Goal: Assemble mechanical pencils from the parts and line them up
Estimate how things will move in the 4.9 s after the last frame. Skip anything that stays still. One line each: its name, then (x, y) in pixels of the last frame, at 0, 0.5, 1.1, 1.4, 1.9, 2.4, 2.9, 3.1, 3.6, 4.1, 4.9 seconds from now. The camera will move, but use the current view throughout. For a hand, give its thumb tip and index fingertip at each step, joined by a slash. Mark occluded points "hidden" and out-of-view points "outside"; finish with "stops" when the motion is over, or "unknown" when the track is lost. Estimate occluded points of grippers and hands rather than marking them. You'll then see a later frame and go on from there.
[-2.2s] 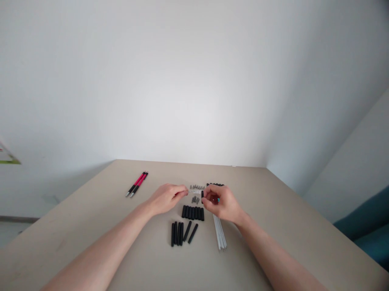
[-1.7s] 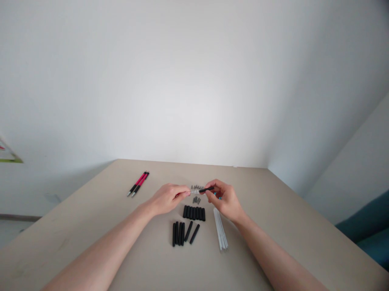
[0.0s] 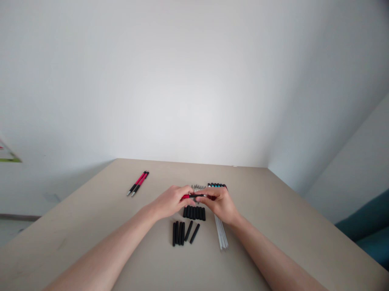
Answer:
long black tube: (196, 196) (194, 196) (194, 196) (194, 197) (195, 197) (195, 197) (195, 198) (194, 198) (196, 195) (192, 190) (191, 188)
left hand: (195, 202)/(193, 200) (195, 199)/(192, 203) (194, 198)/(192, 203) (194, 199)/(192, 202) (194, 197)/(190, 204) (192, 196)/(190, 204) (193, 198)/(190, 204) (194, 198)/(190, 201) (192, 195)/(192, 201) (192, 193)/(191, 195) (190, 190)/(189, 195)
right hand: (197, 197)/(193, 194) (196, 197)/(200, 206) (198, 195)/(204, 207) (198, 194)/(207, 210) (198, 194)/(210, 207) (199, 195)/(210, 207) (199, 195)/(208, 208) (199, 194)/(207, 207) (199, 192)/(208, 206) (205, 221)/(204, 205) (208, 216)/(205, 205)

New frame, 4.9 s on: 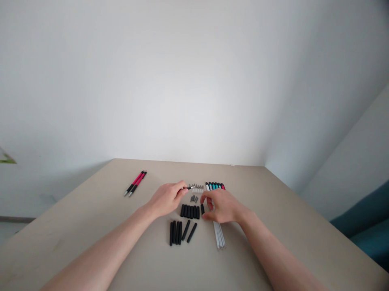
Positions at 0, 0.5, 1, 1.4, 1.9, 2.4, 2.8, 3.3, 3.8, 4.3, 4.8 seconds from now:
pink mechanical pencil: (184, 188) (183, 190) (182, 191) (183, 192) (182, 195) (182, 196) (182, 195) (182, 193) (185, 195) (186, 189) (182, 187)
long black tube: (188, 188) (187, 190) (187, 191) (187, 191) (188, 195) (189, 196) (189, 195) (186, 193) hidden hidden hidden
short black rubber grip: (202, 209) (201, 210) (201, 210) (202, 212) (203, 208) (201, 195) (199, 194) (193, 192) (189, 194) (190, 189) (185, 186)
left hand: (187, 190)/(186, 194) (186, 191)/(185, 197) (186, 192)/(184, 198) (184, 193)/(185, 198) (185, 196)/(184, 202) (185, 198)/(184, 204) (185, 196)/(185, 202) (184, 198)/(187, 192) (187, 200)/(191, 189) (190, 190)/(190, 192) (184, 185)/(180, 195)
right hand: (205, 215)/(202, 204) (206, 200)/(201, 198) (210, 207)/(200, 206) (210, 213)/(201, 209) (209, 208)/(206, 206) (207, 198)/(201, 195) (204, 196)/(200, 195) (200, 193)/(197, 193) (193, 197)/(191, 196) (211, 182)/(207, 180) (210, 189)/(199, 186)

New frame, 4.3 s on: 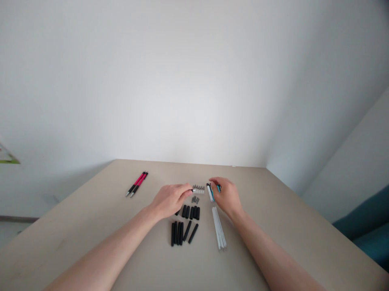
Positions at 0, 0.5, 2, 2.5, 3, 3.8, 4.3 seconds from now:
silver cone tip: hidden (204, 187) (196, 191) (195, 193) (196, 194) (199, 194) (200, 193)
left hand: (191, 191)/(191, 194) (186, 187)/(182, 197) (189, 192)/(184, 202) (190, 194)/(189, 198) (190, 195)/(193, 196) (188, 193)/(190, 196) (186, 190)/(187, 194)
right hand: (213, 183)/(208, 182) (212, 191)/(201, 188) (198, 191)/(195, 190) (196, 194)/(193, 195) (197, 191)/(199, 202) (199, 192)/(201, 204) (202, 192)/(202, 203)

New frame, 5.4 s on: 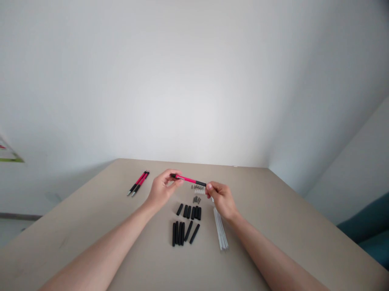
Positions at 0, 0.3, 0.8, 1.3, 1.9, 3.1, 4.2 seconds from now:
pink mechanical pencil: (190, 180) (183, 179) (139, 168) (138, 174) (141, 176) (135, 183) (135, 183)
short black rubber grip: (201, 184) (191, 187) hidden hidden hidden hidden (130, 188)
silver cone tip: (208, 186) (197, 192) hidden hidden hidden hidden (126, 193)
pink pencil barrel: (228, 193) (228, 193) (228, 193) (228, 193) hidden (228, 192) (196, 193)
left hand: (182, 180)/(181, 177) (180, 173)/(179, 171) (138, 172)/(140, 167) (137, 179)/(138, 178) (145, 179)/(140, 180) (146, 176)/(138, 176) (196, 198)/(197, 192)
right hand: (207, 185)/(207, 198) (198, 192)/(198, 203) (201, 191)/(202, 203) (201, 191)/(202, 202) (206, 186)/(205, 196) (229, 188)/(229, 185) (198, 190)/(196, 190)

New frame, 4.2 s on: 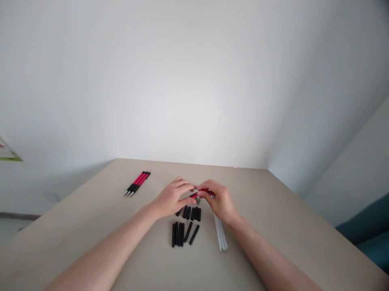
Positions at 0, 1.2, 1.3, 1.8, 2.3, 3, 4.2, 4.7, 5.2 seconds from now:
pink pencil barrel: (196, 194) (186, 191) (186, 191) (184, 188) (183, 185) (185, 188) (185, 187) (180, 185) (177, 192)
left hand: (196, 199)/(196, 193) (185, 191)/(187, 195) (184, 190)/(187, 195) (186, 188)/(191, 191) (184, 186)/(189, 189) (184, 189)/(189, 191) (186, 189)/(191, 184) (183, 187)/(187, 184) (181, 192)/(179, 198)
right hand: (198, 191)/(196, 191) (207, 193)/(204, 193) (207, 193)/(205, 194) (205, 195)/(205, 196) (204, 196)/(201, 197) (203, 197)/(204, 200) (205, 188)/(201, 187) (205, 197)/(202, 197) (220, 209)/(224, 212)

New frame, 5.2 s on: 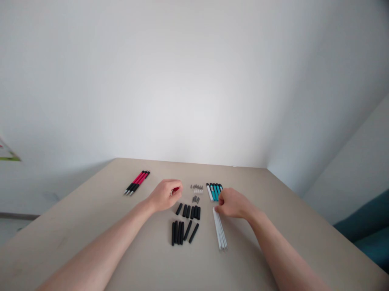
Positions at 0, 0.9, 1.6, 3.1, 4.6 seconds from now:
pink pencil barrel: (176, 190) (178, 192) (188, 197) (180, 191) (178, 195)
thin white refill tube: (217, 228) (216, 226) (209, 215) (189, 189) (190, 195)
left hand: (180, 190)/(178, 197) (183, 190)/(186, 195) (193, 199)/(196, 202) (185, 189)/(185, 196) (185, 194)/(184, 200)
right hand: (220, 207)/(223, 210) (219, 206)/(223, 212) (193, 202)/(198, 208) (204, 200)/(198, 200) (201, 194)/(199, 197)

